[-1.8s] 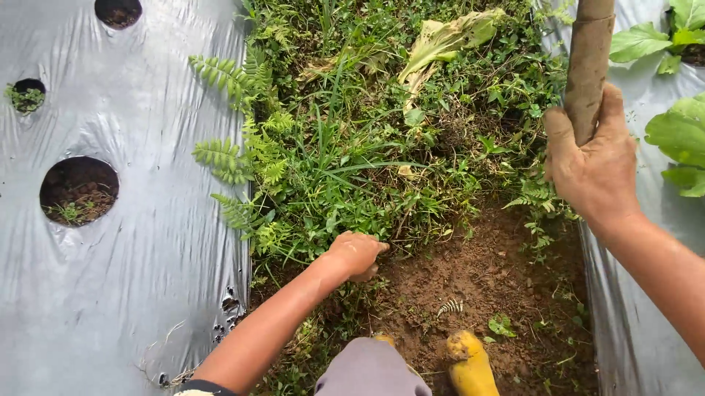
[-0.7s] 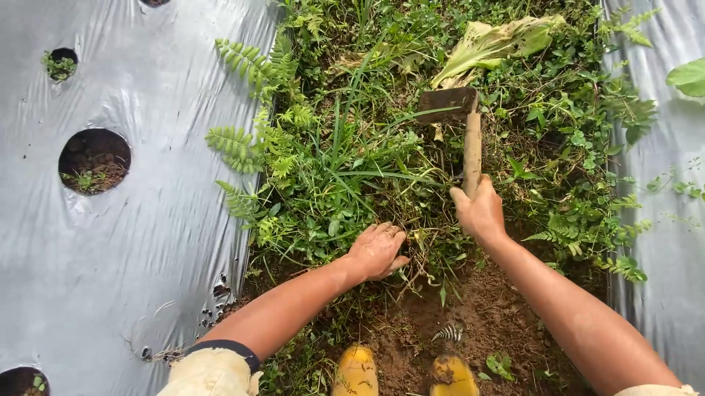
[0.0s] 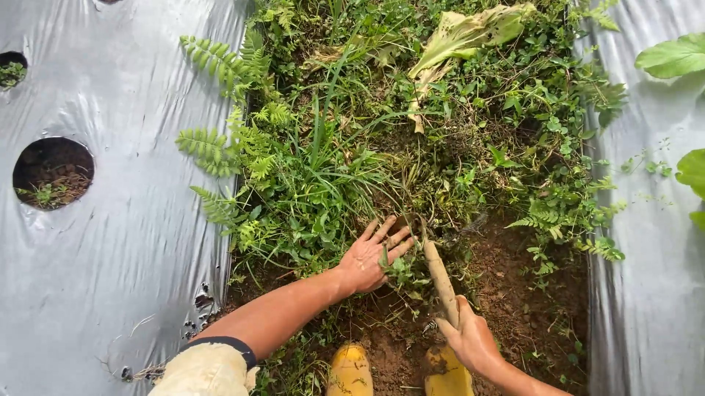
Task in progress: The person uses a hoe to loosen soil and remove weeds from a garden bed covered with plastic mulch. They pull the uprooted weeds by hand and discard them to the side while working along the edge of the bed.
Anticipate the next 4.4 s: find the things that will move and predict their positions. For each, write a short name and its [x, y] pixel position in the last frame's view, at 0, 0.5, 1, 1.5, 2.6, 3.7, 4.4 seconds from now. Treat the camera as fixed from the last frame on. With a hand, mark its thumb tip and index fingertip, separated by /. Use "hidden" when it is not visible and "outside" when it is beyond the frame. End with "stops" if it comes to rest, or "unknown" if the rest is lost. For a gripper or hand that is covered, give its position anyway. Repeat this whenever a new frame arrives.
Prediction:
wooden-handled hand hoe: [436, 266] [459, 239] [508, 245] [490, 290] [477, 243] [452, 298] [521, 234]
bunch of small leafy weeds: [405, 264] [399, 278] [405, 282] [410, 276] [398, 283] [390, 293] [390, 295]
left hand: [391, 282]/[414, 240] [384, 278]/[380, 270] [387, 286]/[403, 263] [407, 290]/[424, 239] [385, 298]/[406, 266] [370, 297]/[388, 271] [367, 288]/[391, 271]
right hand: [439, 321]/[459, 299] [453, 290]/[465, 276] [486, 305]/[505, 293] [482, 337]/[507, 321] [463, 296]/[478, 288] [452, 353]/[470, 332] [487, 287]/[497, 282]

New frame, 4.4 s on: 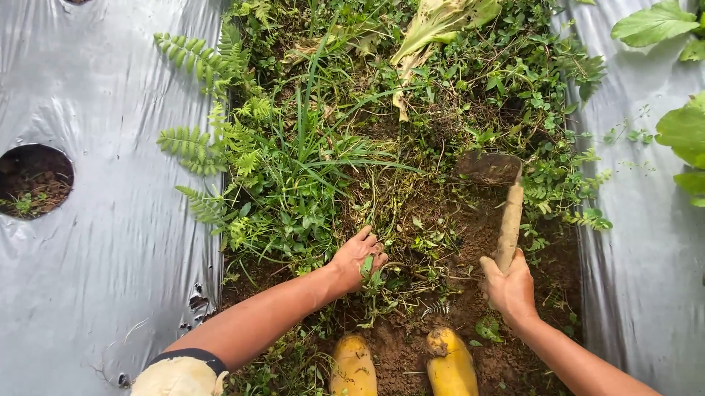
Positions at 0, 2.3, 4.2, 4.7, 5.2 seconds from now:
wooden-handled hand hoe: [512, 209] [417, 223] [445, 242] [461, 235] [472, 240]
bunch of small leafy weeds: [388, 280] [378, 295] [380, 288] [374, 300] [378, 301]
left hand: [364, 275]/[387, 257] [371, 259]/[377, 251] [359, 265]/[376, 245] [339, 292]/[333, 293] [338, 294]/[333, 303]
right hand: [482, 264]/[491, 259] [420, 277]/[429, 265] [435, 297]/[448, 287] [454, 295]/[468, 278] [462, 306]/[480, 288]

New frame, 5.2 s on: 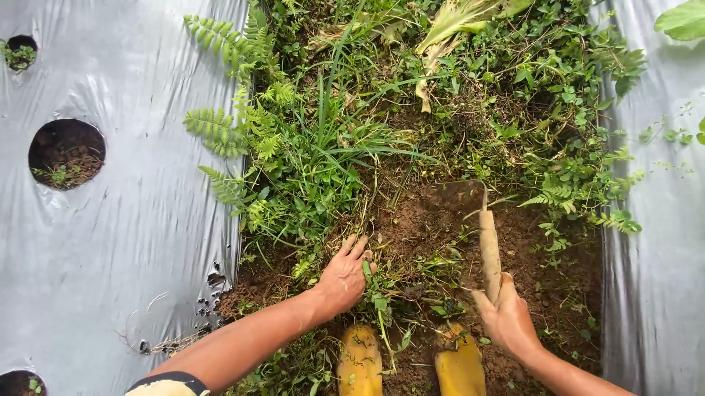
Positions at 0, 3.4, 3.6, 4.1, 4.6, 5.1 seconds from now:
wooden-handled hand hoe: [488, 236] [407, 281] [403, 281] [438, 312] [445, 246] [405, 255]
bunch of small leafy weeds: [388, 291] [368, 322] [372, 318] [391, 330] [393, 336] [383, 343]
left hand: [349, 282]/[343, 290] [350, 342]/[365, 308] [351, 305]/[368, 261] [372, 319]/[386, 296] [380, 340]/[381, 305] [387, 363]/[373, 316]
right hand: [473, 302]/[493, 286] [437, 331]/[438, 303] [433, 331]/[434, 311] [470, 367]/[471, 334] [454, 304]/[459, 294] [426, 303]/[432, 287]

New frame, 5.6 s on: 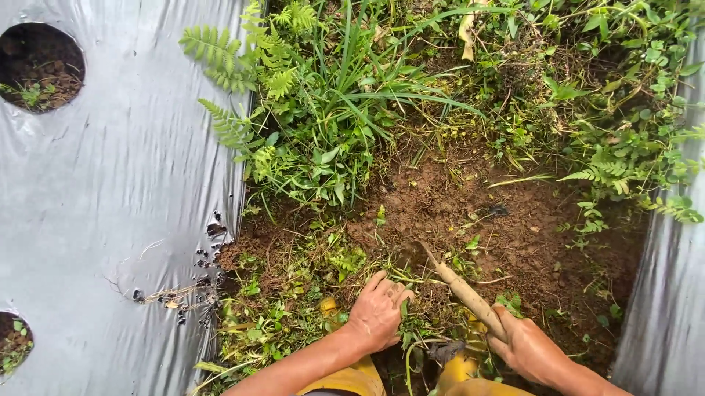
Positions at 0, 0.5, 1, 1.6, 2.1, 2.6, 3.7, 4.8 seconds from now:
wooden-handled hand hoe: [463, 289] [517, 222] [510, 295] [407, 227] [339, 241] [476, 168] [424, 99] [413, 125]
bunch of small leafy weeds: [410, 310] [423, 304] [420, 299] [331, 235] [282, 279] [311, 279] [314, 272] [314, 272]
tuft of long-bladed grass: [342, 97] [342, 97] [342, 97] [342, 97] [342, 97] [342, 97] [313, 118] [299, 137]
left hand: [405, 328]/[407, 288] [411, 322]/[427, 286] [408, 315]/[424, 290] [327, 268]/[318, 215] [281, 306]/[282, 279] [314, 285]/[286, 248] [356, 131]/[356, 138] [337, 164]/[334, 181]
right hand: [485, 339]/[488, 317] [509, 280]/[516, 268] [512, 361]/[522, 350] [434, 303]/[434, 273] [377, 290]/[381, 268] [463, 235]/[483, 217] [418, 156]/[430, 144] [414, 185]/[426, 174]

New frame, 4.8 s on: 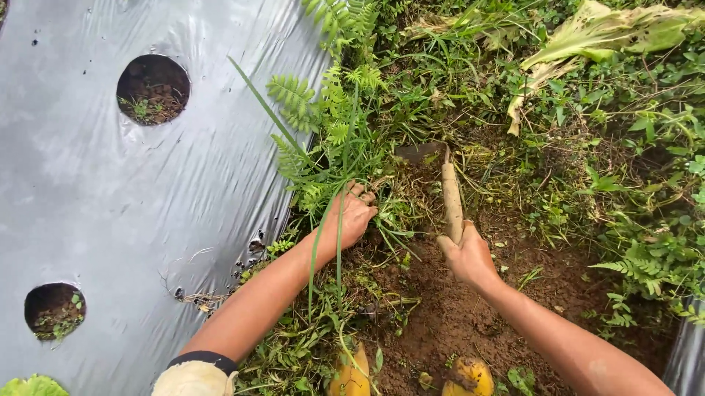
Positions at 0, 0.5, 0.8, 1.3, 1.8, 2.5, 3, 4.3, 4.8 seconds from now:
wooden-handled hand hoe: [451, 189] [453, 253] [472, 241] [474, 218] [457, 234] [502, 232] [488, 195] [474, 208] [460, 233]
tuft of long-bladed grass: [344, 181] [376, 163] [379, 169] [376, 170] [374, 170] [377, 167] [376, 171] [379, 160] [335, 162]
left hand: [373, 212]/[367, 226] [393, 219]/[416, 191] [383, 220]/[401, 208] [379, 236]/[390, 222] [375, 239]/[391, 218] [370, 234]/[391, 218] [363, 235]/[385, 219] [366, 196]/[383, 195] [348, 194]/[351, 194]
right hand: [442, 246]/[455, 237] [441, 306]/[451, 304] [459, 290]/[470, 287] [461, 270]/[484, 259] [452, 288]/[475, 268] [480, 289]/[492, 284] [464, 255]/[479, 243] [460, 261]/[479, 248] [461, 284]/[474, 269]

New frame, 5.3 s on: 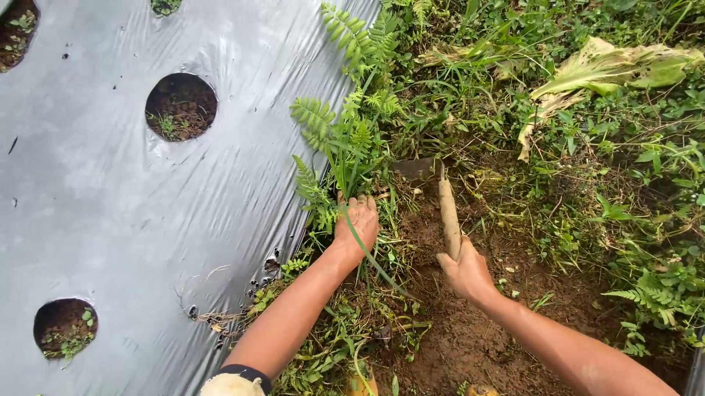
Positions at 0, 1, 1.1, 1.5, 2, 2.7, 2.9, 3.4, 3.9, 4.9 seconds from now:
wooden-handled hand hoe: [447, 205] [429, 180] [430, 182] [429, 184] [417, 227] [431, 199] [476, 148] [420, 197] [423, 210] [432, 252]
tuft of long-bladed grass: [347, 189] [340, 194] [342, 195] [357, 192] [357, 180] [347, 193] [351, 193] [350, 189] [347, 197] [352, 230]
left hand: [370, 221]/[368, 198] [370, 227]/[367, 198] [370, 228]/[368, 199] [375, 238]/[390, 217] [377, 214]/[387, 194] [373, 225]/[371, 205] [372, 225]/[371, 209] [370, 227]/[373, 217] [365, 227]/[369, 225] [360, 250]/[377, 237]
right hand: [442, 257]/[456, 246] [426, 227]/[436, 218] [423, 234]/[432, 226] [411, 228]/[415, 228] [401, 275]/[407, 271] [428, 249]/[435, 244] [439, 202]/[442, 200] [424, 238]/[427, 234] [424, 245]/[428, 242] [433, 309]/[442, 294]

